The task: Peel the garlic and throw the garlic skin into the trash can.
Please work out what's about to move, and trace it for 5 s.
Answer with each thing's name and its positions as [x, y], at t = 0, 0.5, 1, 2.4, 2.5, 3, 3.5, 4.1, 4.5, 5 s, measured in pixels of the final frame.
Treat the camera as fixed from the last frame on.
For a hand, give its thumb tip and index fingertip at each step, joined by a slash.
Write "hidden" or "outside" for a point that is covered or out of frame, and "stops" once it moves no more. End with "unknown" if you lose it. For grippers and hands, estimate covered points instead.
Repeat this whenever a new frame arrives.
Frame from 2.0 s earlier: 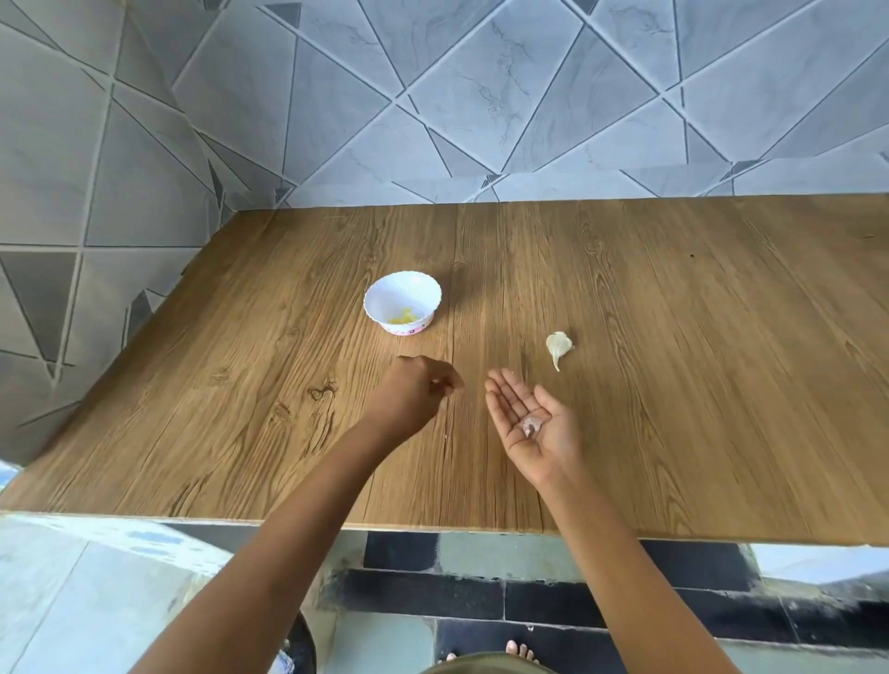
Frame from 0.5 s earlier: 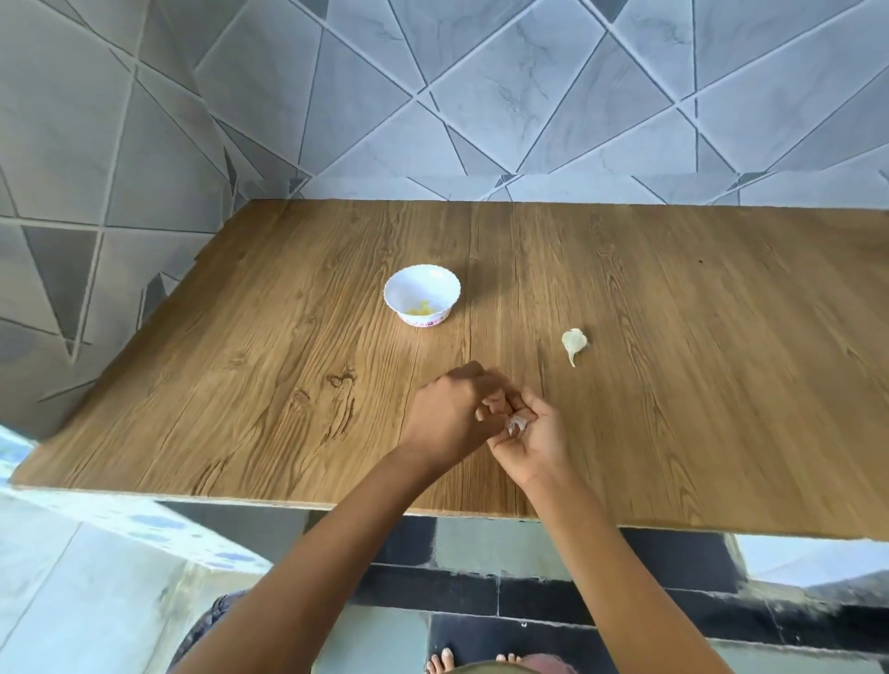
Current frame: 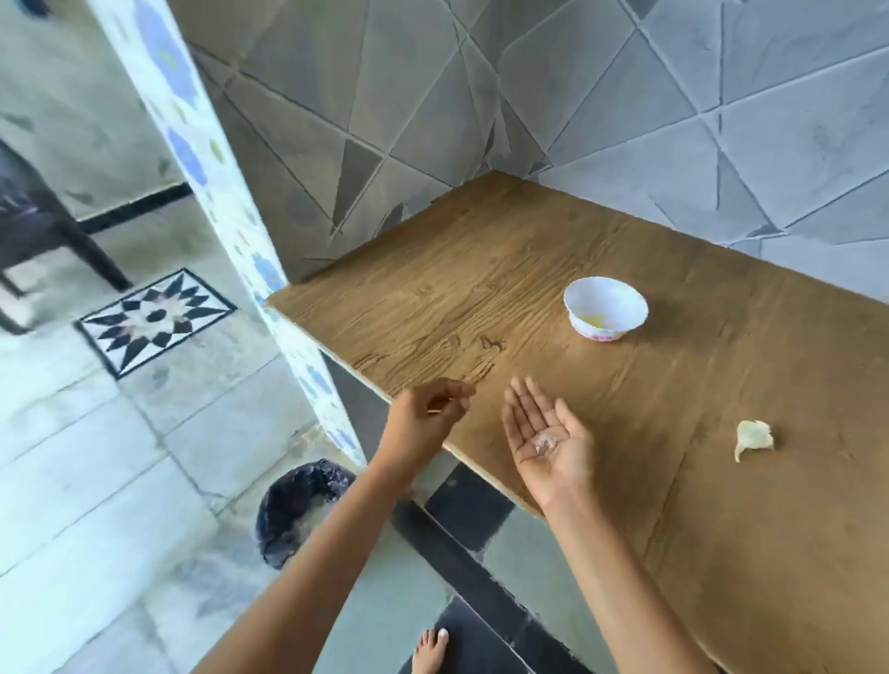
white garlic bulb: [753, 436] [753, 436] [753, 436] [753, 436] [753, 436] [753, 436] [753, 436] [753, 436] [753, 436] [766, 450]
bunch of garlic skins: [546, 442] [312, 434] [312, 483] hidden hidden hidden hidden hidden hidden hidden
left hand: [465, 402]/[475, 391] [235, 441]/[241, 430] [256, 494]/[260, 485] [265, 482]/[257, 476] [250, 470]/[239, 458] [225, 435]/[220, 400] [454, 479]/[471, 425] [673, 473]/[681, 434] [735, 427]/[746, 403] [744, 428]/[756, 429]
right hand: [549, 399]/[519, 384] [309, 407]/[273, 403] [308, 466]/[293, 473] [290, 471]/[297, 455] [280, 457]/[287, 437] [265, 433]/[298, 401] [550, 541]/[601, 516] [768, 536]/[814, 517] [766, 529]/[791, 518] [781, 458]/[795, 444]

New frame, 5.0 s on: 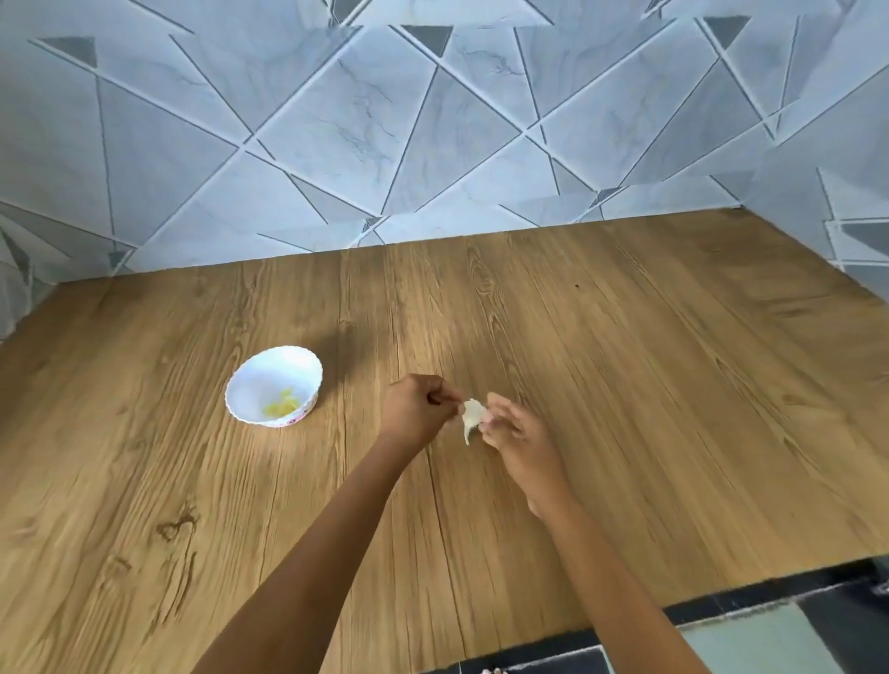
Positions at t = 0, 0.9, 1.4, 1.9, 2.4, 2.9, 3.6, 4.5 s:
white garlic bulb: [474, 416] [468, 414] [450, 421] stops
small garlic clove: hidden hidden [412, 420] [368, 511] [354, 553] [357, 551] [355, 536] [363, 533]
left hand: [452, 407]/[458, 403] [449, 400]/[460, 398] [412, 422]/[409, 424] [367, 514]/[369, 511] [352, 550]/[352, 550] [356, 546]/[354, 540] [355, 537]/[357, 539] [357, 533]/[358, 534]
right hand: [484, 417]/[486, 394] [473, 415]/[466, 395] [450, 410]/[442, 400] [407, 480]/[401, 455] [390, 535]/[398, 493] [389, 536]/[386, 503] [370, 537]/[369, 550] [365, 534]/[366, 548]

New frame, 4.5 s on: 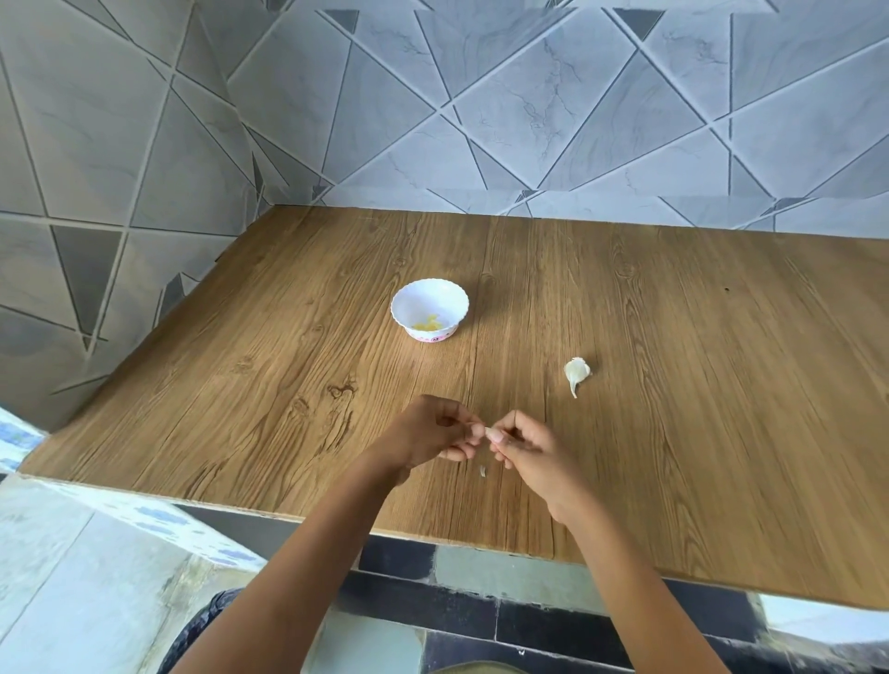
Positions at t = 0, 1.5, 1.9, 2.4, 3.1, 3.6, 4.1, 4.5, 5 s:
small garlic clove: [486, 432] [483, 430] [477, 434] [470, 425] [473, 426] [479, 429] [475, 428] [396, 372] [397, 372]
left hand: [482, 430]/[482, 432] [469, 425]/[470, 440] [463, 428]/[470, 441] [463, 428]/[465, 429] [468, 428]/[474, 433] [453, 438]/[445, 429] [464, 424]/[468, 422] [396, 371]/[390, 371] [425, 429]/[450, 423]
right hand: [487, 434]/[487, 443] [489, 431]/[482, 444] [494, 435]/[486, 443] [481, 432]/[472, 427] [476, 432]/[473, 426] [480, 438]/[479, 426] [478, 433]/[480, 420] [495, 455]/[498, 421] [502, 442]/[506, 412]

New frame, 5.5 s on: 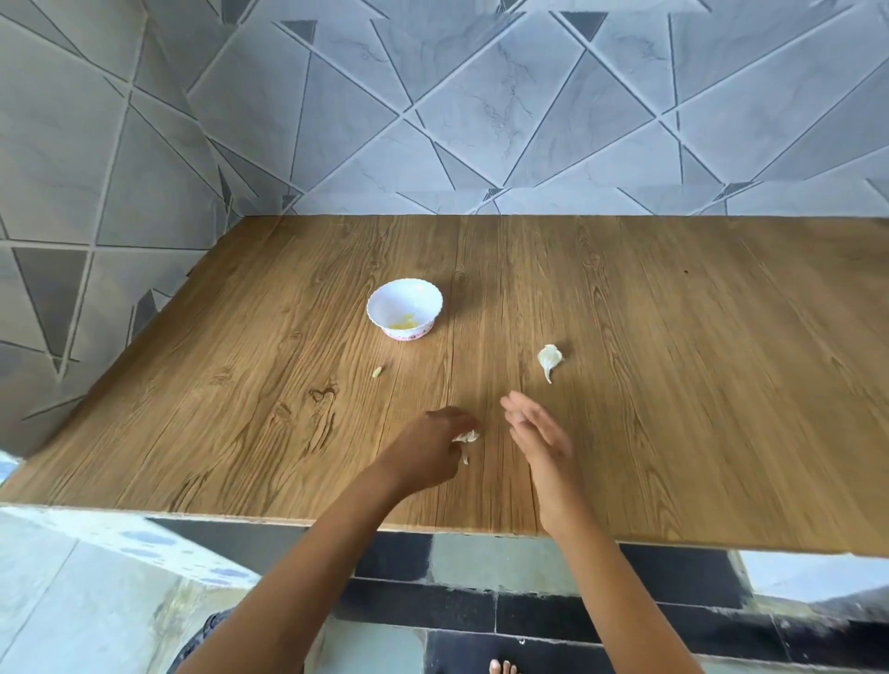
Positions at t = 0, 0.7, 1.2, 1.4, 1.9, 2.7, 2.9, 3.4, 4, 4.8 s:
bunch of garlic skins: [468, 438] [488, 433] [503, 430] [522, 431] [528, 436] [507, 429] [490, 427] [207, 536] [142, 655] hidden
left hand: [457, 433]/[484, 415] [469, 423]/[480, 418] [493, 419]/[507, 411] [459, 401]/[470, 401] [464, 421]/[459, 425] [474, 400]/[493, 395] [421, 399]/[434, 385] [122, 606]/[128, 580] outside outside
right hand: [509, 412]/[502, 393] [516, 403]/[490, 399] [498, 400]/[488, 393] [523, 393]/[496, 382] [527, 396]/[498, 383] [509, 387]/[483, 379] [490, 383]/[460, 373] [179, 495]/[140, 512] [139, 628]/[93, 655] [218, 642]/[220, 670]

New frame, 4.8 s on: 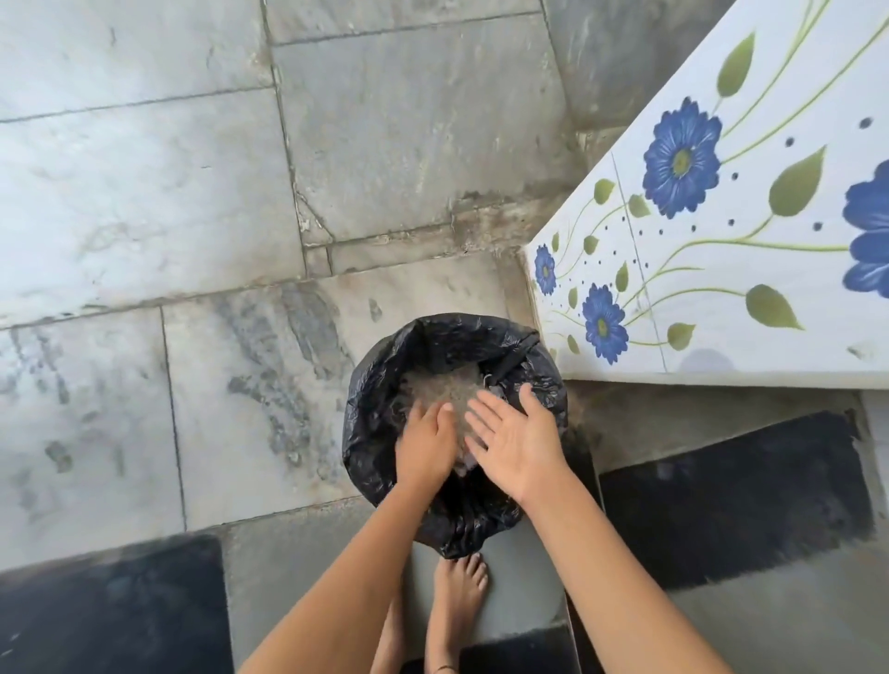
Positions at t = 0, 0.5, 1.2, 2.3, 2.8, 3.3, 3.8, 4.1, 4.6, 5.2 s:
left hand: [446, 404]/[447, 398] [515, 405]/[529, 373] unknown
right hand: [518, 390]/[476, 399] [499, 385]/[471, 378] unknown

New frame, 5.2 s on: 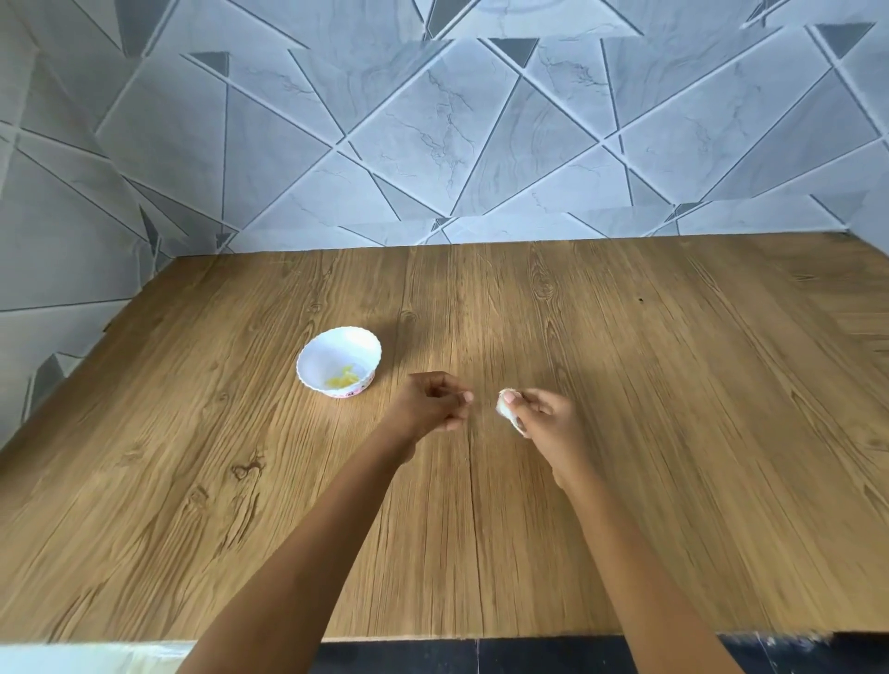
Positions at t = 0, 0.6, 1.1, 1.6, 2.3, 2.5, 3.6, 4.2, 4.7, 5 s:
small garlic clove: hidden [412, 494] [404, 508] [406, 511] [411, 506] [411, 499] [415, 498] [411, 491] [403, 491] [398, 492]
left hand: [474, 397]/[472, 397] [410, 496]/[413, 490] [400, 507]/[403, 507] [402, 510]/[403, 505] [409, 511]/[411, 505] [405, 497]/[409, 490] [404, 489]/[396, 508] [404, 489]/[402, 495] [397, 487]/[401, 484] [395, 488]/[393, 502]
right hand: [505, 393]/[502, 398] [489, 458]/[498, 431] [447, 498]/[460, 465] [447, 499]/[460, 467] [428, 502]/[425, 477] [414, 503]/[407, 502] [426, 490]/[425, 515] [419, 496]/[415, 513] [404, 493]/[403, 483] [406, 485]/[400, 485]

